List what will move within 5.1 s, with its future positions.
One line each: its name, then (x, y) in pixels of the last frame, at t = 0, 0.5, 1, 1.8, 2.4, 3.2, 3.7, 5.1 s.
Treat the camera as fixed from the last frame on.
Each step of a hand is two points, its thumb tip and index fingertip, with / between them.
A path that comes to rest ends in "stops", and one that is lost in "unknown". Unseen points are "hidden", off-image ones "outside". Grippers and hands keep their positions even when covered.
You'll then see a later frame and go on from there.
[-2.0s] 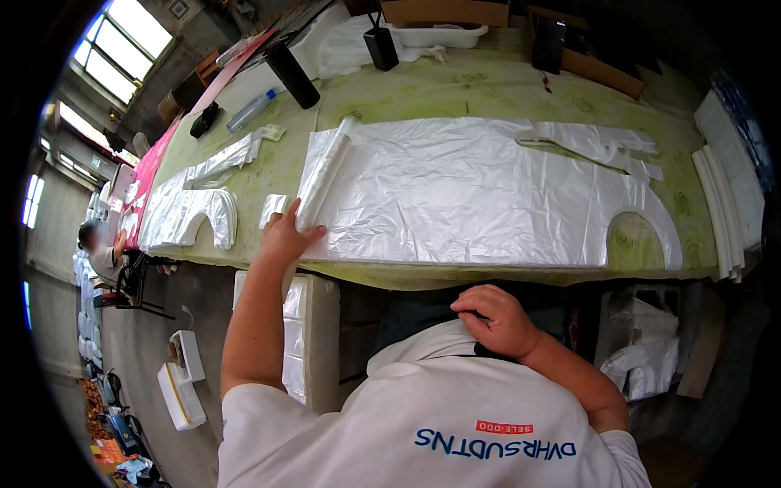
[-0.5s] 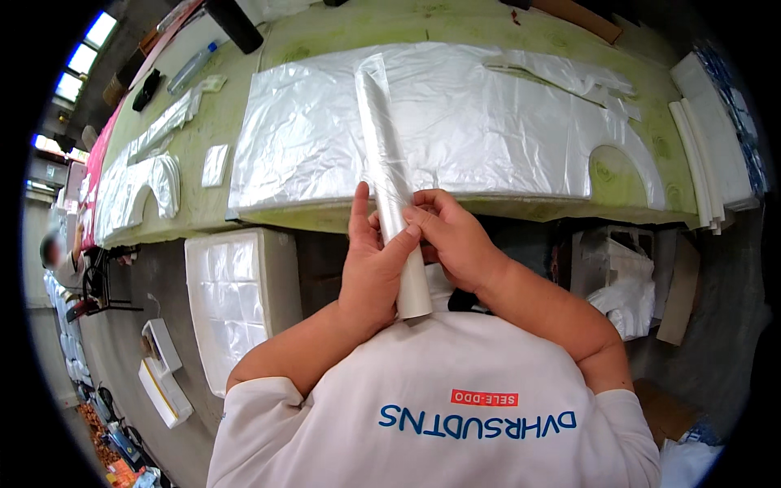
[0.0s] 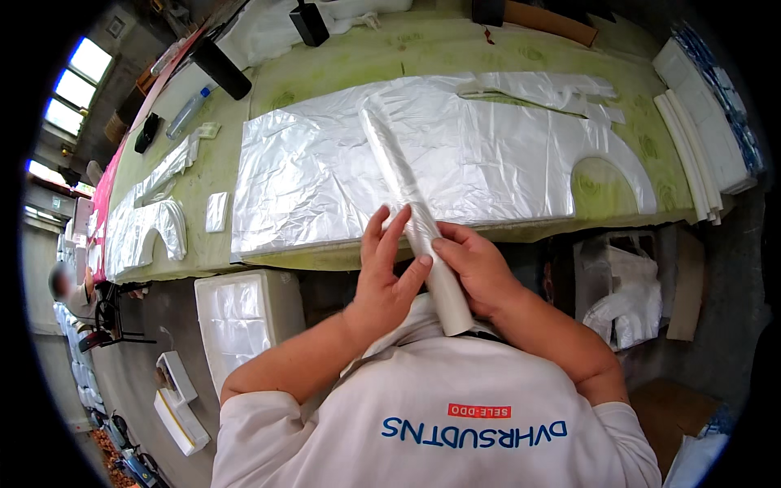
cream-colored rolling tube: (415, 220) (451, 222) (463, 227) (460, 228) (456, 225) (453, 233) (444, 216) (466, 182)
thin white plastic apron: (398, 177) (426, 186) (438, 194) (436, 193) (431, 191) (429, 206) (420, 186) (417, 199)
left hand: (424, 262)/(406, 213) (366, 95)/(354, 87) (393, 139)/(381, 136) (379, 149)/(370, 140) (369, 126)/(363, 129) (395, 136)/(383, 149) (363, 123)/(367, 128) (409, 272)/(441, 222)
right hand: (435, 239)/(424, 228) (479, 261)/(471, 241) (491, 271)/(486, 245) (493, 280)/(488, 250) (492, 279)/(486, 250) (491, 289)/(490, 254) (471, 263)/(474, 229) (557, 237)/(558, 200)

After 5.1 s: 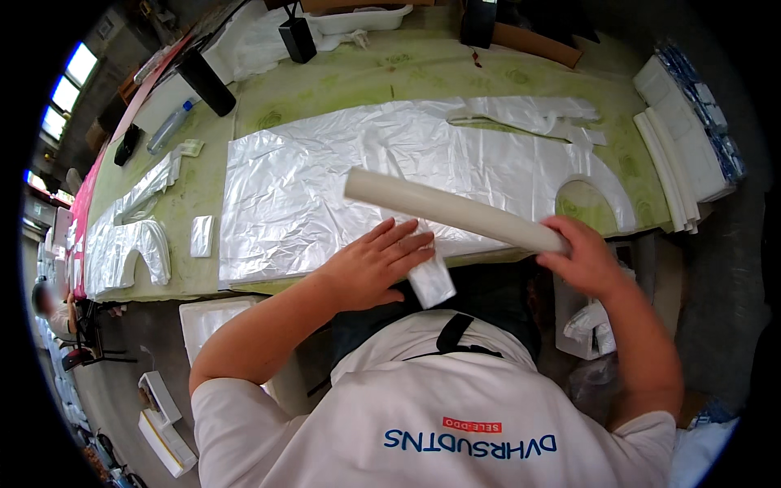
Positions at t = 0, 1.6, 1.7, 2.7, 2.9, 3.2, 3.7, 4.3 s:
cream-colored rolling tube: (458, 211) (454, 139) stops
thin white plastic apron: (406, 226) (413, 239) (411, 233) (415, 219) (426, 239) (429, 238) (425, 215) (431, 223)
left hand: (399, 297)/(431, 249) (399, 268)/(407, 235) (399, 264)/(398, 224) (418, 272)/(426, 206) (405, 282)/(440, 245) (394, 258)/(421, 236) (404, 225)/(397, 205) (438, 258)/(437, 207)
right hand: (543, 260)/(544, 226) (434, 256)/(428, 243) (431, 249)/(428, 239) (433, 242)/(436, 227) (455, 276)/(454, 262) (462, 265)/(447, 245) (443, 226)/(453, 229) (449, 228)/(444, 196)

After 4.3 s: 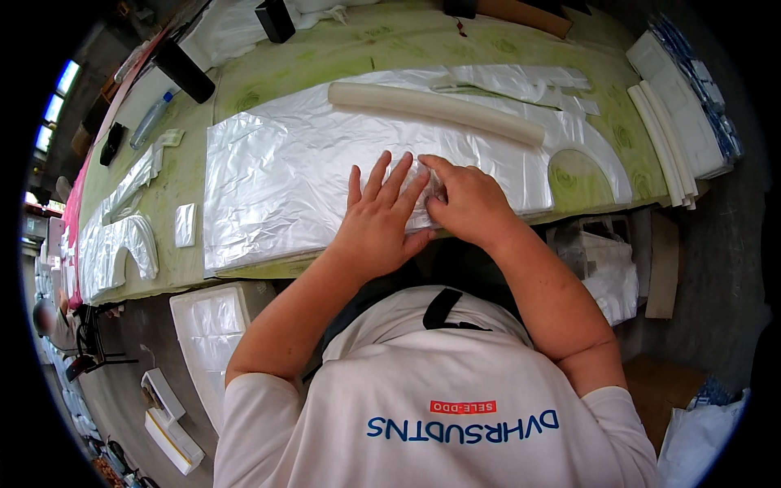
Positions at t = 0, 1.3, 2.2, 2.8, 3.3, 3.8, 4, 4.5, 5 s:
cream-colored rolling tube: (439, 107) (439, 107) (439, 107) (456, 153) (438, 178) stops
thin white plastic apron: (417, 195) (407, 274) (186, 223) stops
thin white plastic apron: (421, 139) (421, 139) (421, 139) (421, 139) (421, 139) (499, 130) (497, 126) (498, 123) (488, 122)
left hand: (426, 232)/(423, 178) (390, 283)/(390, 267) (170, 233)/(171, 217) (398, 227)/(410, 201) (521, 199)/(520, 177) (502, 178)/(495, 171) (503, 179)/(497, 173) (507, 172)/(498, 169) (503, 167)/(495, 164)
right hand: (436, 200)/(430, 166) (439, 252)/(442, 238) (492, 215)/(491, 204) (485, 232)/(500, 196) (490, 252)/(483, 234) (538, 250)/(541, 238) (540, 214)/(552, 198) (532, 197)/(542, 177) (528, 194)/(538, 175)

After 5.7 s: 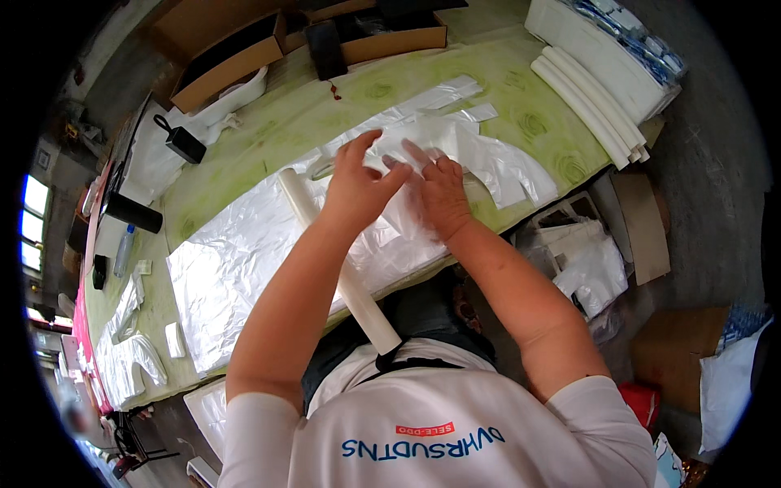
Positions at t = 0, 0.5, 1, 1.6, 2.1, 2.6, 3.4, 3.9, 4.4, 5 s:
cream-colored rolling tube: (336, 261) (336, 261) (336, 261) (329, 269) (322, 273) (317, 275) (303, 282) (304, 280) (295, 285) (269, 298)
thin white plastic apron: (384, 220) (335, 215) (295, 254) (286, 255) (278, 254) (261, 267) (251, 265) (250, 264) (230, 274) (227, 280)
left hand: (400, 170)/(386, 149) (246, 204)/(245, 198) (274, 260)/(258, 235) (302, 273)/(276, 231) (314, 283)/(296, 243) (314, 280)/(312, 252) (310, 296)/(302, 267) (310, 295)/(300, 266) (259, 302)/(257, 282) (276, 315)/(259, 290)
right hand: (414, 185)/(395, 164) (457, 158)/(461, 139) (424, 215)/(423, 202) (364, 304)/(348, 290) (362, 314)/(345, 300) (344, 329)/(330, 316) (464, 116)/(484, 98) (373, 208)/(375, 171) (286, 309)/(268, 291) (335, 337)/(322, 332)

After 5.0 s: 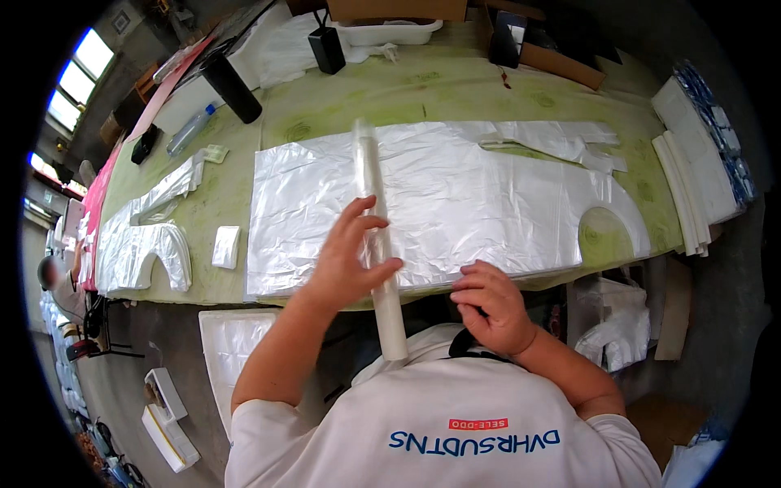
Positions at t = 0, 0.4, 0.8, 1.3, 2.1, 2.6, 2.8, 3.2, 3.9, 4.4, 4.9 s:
cream-colored rolling tube: (378, 240) (380, 240) (345, 243) (295, 249) (253, 246) (386, 281) (392, 287) (398, 290) (409, 246) (412, 265) (409, 257)
thin white plastic apron: (348, 201) (361, 198) (330, 203) (286, 208) (256, 210) (384, 241) (391, 249) (397, 262) (419, 208) (432, 240) (437, 227)
left hand: (388, 261)/(384, 227) (383, 264)/(388, 222) (368, 255)/(359, 222) (312, 247)/(291, 206) (268, 251)/(248, 210) (391, 280)/(370, 238) (414, 319)/(373, 270) (420, 339)/(372, 290) (423, 311)/(390, 265) (418, 329)/(388, 278) (424, 336)/(389, 279)
right hand: (461, 306)/(458, 296) (453, 319)/(448, 312) (461, 324)/(456, 318) (478, 321)/(475, 314) (478, 321)/(474, 314) (455, 309)/(445, 291) (439, 302)/(429, 293) (412, 320)/(417, 325) (436, 277)/(429, 271) (464, 239)/(457, 215) (498, 208)/(501, 187)

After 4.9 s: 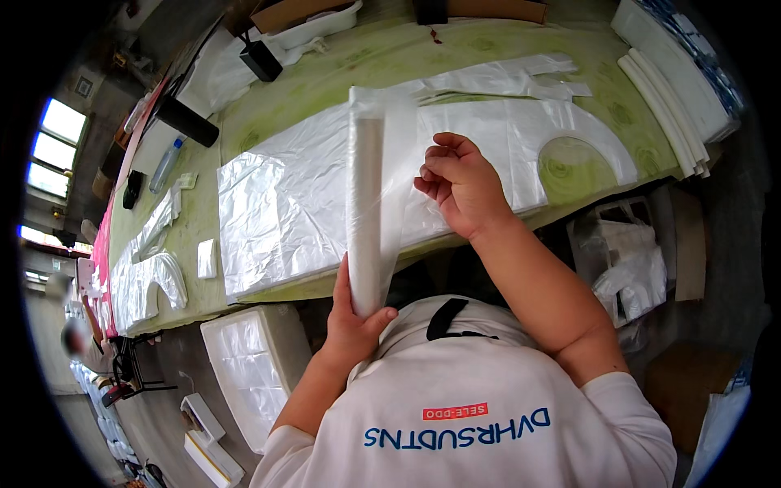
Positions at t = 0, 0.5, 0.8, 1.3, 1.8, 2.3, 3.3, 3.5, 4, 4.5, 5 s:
cream-colored rolling tube: (366, 232) (352, 233) (362, 233) (359, 256) (369, 237) (414, 234) (435, 246) (435, 246) (425, 235) (475, 269) (530, 265)
thin white plastic apron: (372, 195) (350, 188) (360, 204) (349, 222) (349, 203) (384, 206) (406, 218) (406, 220) (397, 206) (388, 200) (385, 197)
left hand: (391, 308)/(344, 257) (375, 279)/(349, 240) (388, 299)/(350, 244) (380, 295)/(353, 254) (385, 284)/(380, 264) (396, 236)/(398, 208) (353, 167)/(345, 170) (357, 171)/(347, 178) (335, 149)/(341, 153) (325, 147)/(325, 148) (349, 172)/(326, 131)
right hand: (429, 161)/(433, 139) (377, 197)/(377, 185) (376, 206)/(377, 208) (372, 268)/(378, 272) (387, 255)/(382, 257) (451, 260)/(442, 257) (483, 285)/(477, 264) (482, 287)/(477, 265) (459, 272)/(458, 245) (535, 348)/(536, 312) (575, 343)/(578, 305)

